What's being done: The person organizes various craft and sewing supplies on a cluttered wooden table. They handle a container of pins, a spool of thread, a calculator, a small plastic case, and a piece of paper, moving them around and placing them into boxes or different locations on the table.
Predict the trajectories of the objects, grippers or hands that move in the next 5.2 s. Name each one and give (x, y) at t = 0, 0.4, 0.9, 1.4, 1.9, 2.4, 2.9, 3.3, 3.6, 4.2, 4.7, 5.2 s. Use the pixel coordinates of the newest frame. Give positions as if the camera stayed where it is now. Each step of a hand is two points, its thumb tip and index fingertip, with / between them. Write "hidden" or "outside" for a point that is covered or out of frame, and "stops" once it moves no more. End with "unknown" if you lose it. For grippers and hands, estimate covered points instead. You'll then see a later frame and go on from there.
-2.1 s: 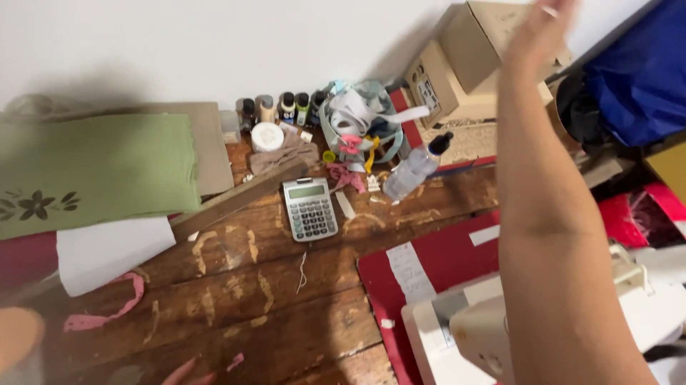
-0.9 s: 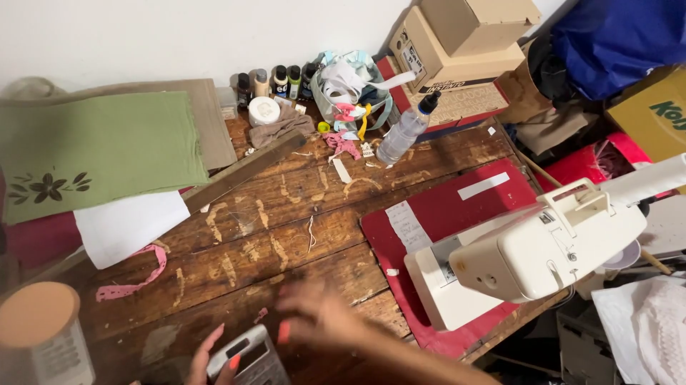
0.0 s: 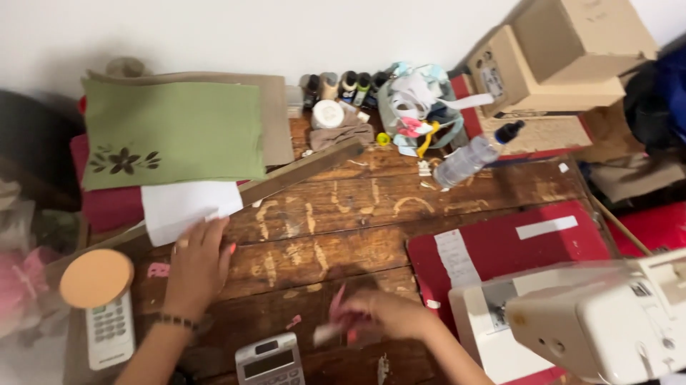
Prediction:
bunch of pink lace scraps: (343, 315) outside stops
stack of green and beige fabric: (177, 133) (177, 133) (148, 169) (67, 116) outside outside outside stops
white sheet of paper: (188, 209) (188, 209) (188, 209) (188, 209) (188, 209) (188, 209) (188, 209) (188, 209) (200, 241) (390, 294) (401, 343) outside
small white fabric scraps: hidden hidden hidden hidden hidden (214, 198) (214, 198) (228, 218) (245, 242) (272, 281) (284, 367) (284, 367)
maroon fabric with lace trim: (110, 203) (110, 203) (110, 203) (110, 203) (110, 203) (110, 203) (110, 203) (110, 203) (110, 203) (110, 203) (110, 203) (129, 247)
left hand: (233, 250)/(226, 221) (218, 249)/(207, 214) (241, 224)/(219, 174) (73, 207)/(33, 149) outside outside (65, 289)/(85, 251) (235, 189)/(229, 153) (205, 192)/(215, 185) (276, 271)/(282, 266) (222, 234)/(224, 229) (195, 243)/(205, 203)
right hand: (347, 320)/(344, 319) (284, 183)/(281, 158) (234, 157)/(262, 154) (108, 86)/(134, 73) (241, 246)/(197, 230) (438, 334)/(418, 328) (323, 277)/(320, 267) (234, 205)/(269, 171) (243, 199)/(258, 184) (423, 253)/(424, 233) (428, 268)/(428, 249) (257, 197)/(273, 189)

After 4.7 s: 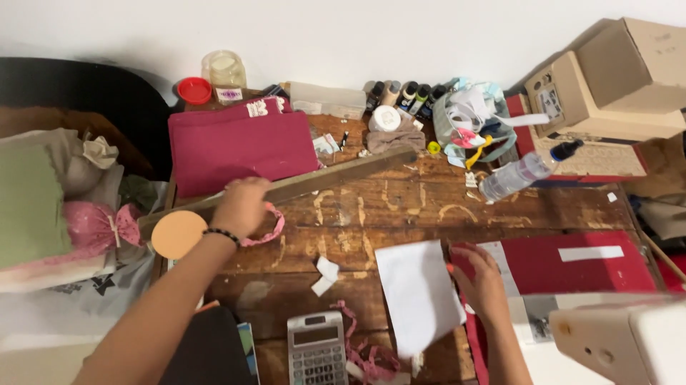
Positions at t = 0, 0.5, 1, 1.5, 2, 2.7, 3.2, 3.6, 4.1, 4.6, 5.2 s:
white sheet of paper: (419, 295) (382, 342) stops
maroon fabric with lace trim: (243, 149) (235, 165) (244, 141) (112, 194) outside stops
dark sunglasses: hidden hidden hidden (260, 123) (267, 131) (151, 282) (179, 310) (223, 363) outside outside outside
translucent plastic case: (327, 101) (327, 101) (327, 101) (327, 101) (327, 101) (324, 125) (265, 278) (294, 374) outside outside (317, 325)
left hand: (263, 205)/(265, 201) (238, 211)/(251, 178) (203, 127)/(194, 125) unknown
right hand: (448, 264)/(450, 246) (298, 176)/(312, 172) (304, 62)/(313, 41) (336, 160)/(335, 159) (261, 166)/(254, 151) (329, 143)/(332, 108) (294, 302)/(303, 257) outside/(302, 339) outside outside (326, 323)/(328, 313)

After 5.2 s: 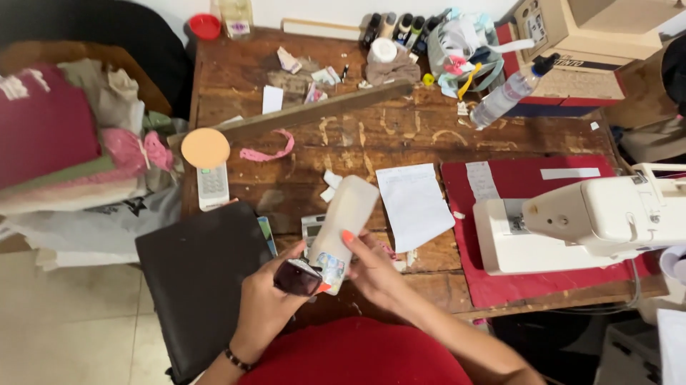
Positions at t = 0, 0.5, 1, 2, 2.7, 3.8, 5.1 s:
dark sunglasses: (298, 278) (308, 297) (268, 286) (286, 280) (286, 271) (249, 261) (249, 261)
translucent plastic case: (342, 232) (336, 243) (319, 290) (332, 292) (323, 288) (315, 268) (319, 287)
left hand: (318, 285)/(300, 244) (327, 297)/(307, 250) (300, 305)/(291, 275) (310, 302)/(294, 279) (317, 286)/(277, 255) (327, 276)/(291, 216) (325, 300)/(292, 241)
right hand: (347, 239)/(348, 234) (348, 244)/(336, 238) (337, 295)/(329, 273) (343, 300)/(337, 272) (345, 307)/(332, 274) (332, 299)/(330, 259) (334, 311)/(330, 279)

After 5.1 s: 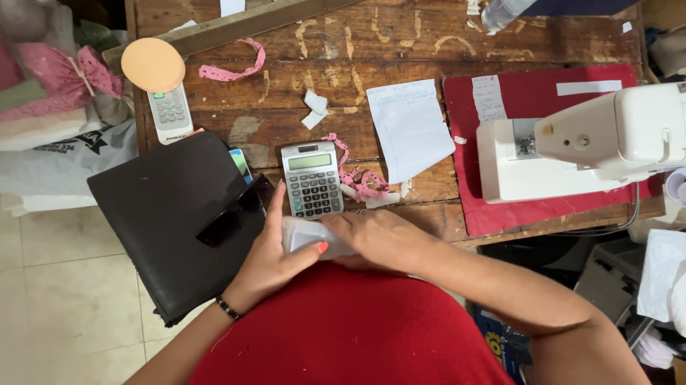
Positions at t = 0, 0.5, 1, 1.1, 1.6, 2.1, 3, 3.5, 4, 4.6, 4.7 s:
dark sunglasses: (236, 213) (236, 213) (236, 213) (236, 213) (236, 213) (236, 213) (236, 213) (236, 213) (245, 199) (267, 225) (337, 234)
translucent plastic case: (318, 237) (318, 245) (337, 249) (341, 250) (340, 231) (321, 230) (318, 239) (347, 228) (365, 220) (365, 209) (365, 208)
left hand: (326, 251)/(284, 184) (336, 257)/(285, 185) (349, 274)/(315, 184) (351, 277)/(329, 192) (335, 260)/(321, 169) (334, 239)/(292, 186) (341, 254)/(294, 198) (328, 271)/(296, 186) (236, 230)/(229, 185) (254, 242)/(255, 200) (284, 247)/(306, 216)
right hand: (335, 259)/(330, 225) (349, 249)/(332, 234) (351, 265)/(337, 224) (355, 268)/(341, 227) (353, 259)/(339, 226) (344, 252)/(339, 213) (348, 241)/(345, 232) (370, 201)/(348, 181) (389, 200)/(367, 170) (379, 210)/(367, 163) (377, 211)/(365, 163)

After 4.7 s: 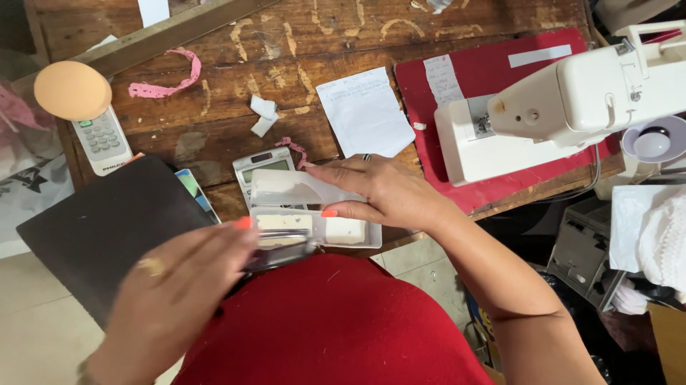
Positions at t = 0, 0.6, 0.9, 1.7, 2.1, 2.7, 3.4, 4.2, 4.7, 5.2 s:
dark sunglasses: (273, 252) (336, 237) (334, 240) hidden hidden hidden hidden hidden hidden hidden
translucent plastic case: (315, 213) (301, 215) (298, 217) (280, 209) (277, 183) outside outside outside outside outside
folded pale pink paper: hidden hidden hidden outside outside outside outside outside outside (197, 18)
left hand: (233, 268)/(248, 234) (302, 237)/(318, 234) (308, 238)/(324, 224) (234, 225)/(245, 205) (242, 190)/(244, 168) (227, 203)/(195, 170) (260, 203)/(256, 176) (189, 36)/(195, 41) (151, 11)/(148, 8) (204, 45)/(198, 31)
right hand: (329, 214)/(309, 166) (314, 218)/(294, 170) (310, 215)/(289, 170) (297, 235)/(267, 221) (299, 185)/(270, 169) outside outside outside (260, 40)/(249, 17) (243, 41)/(238, 19)

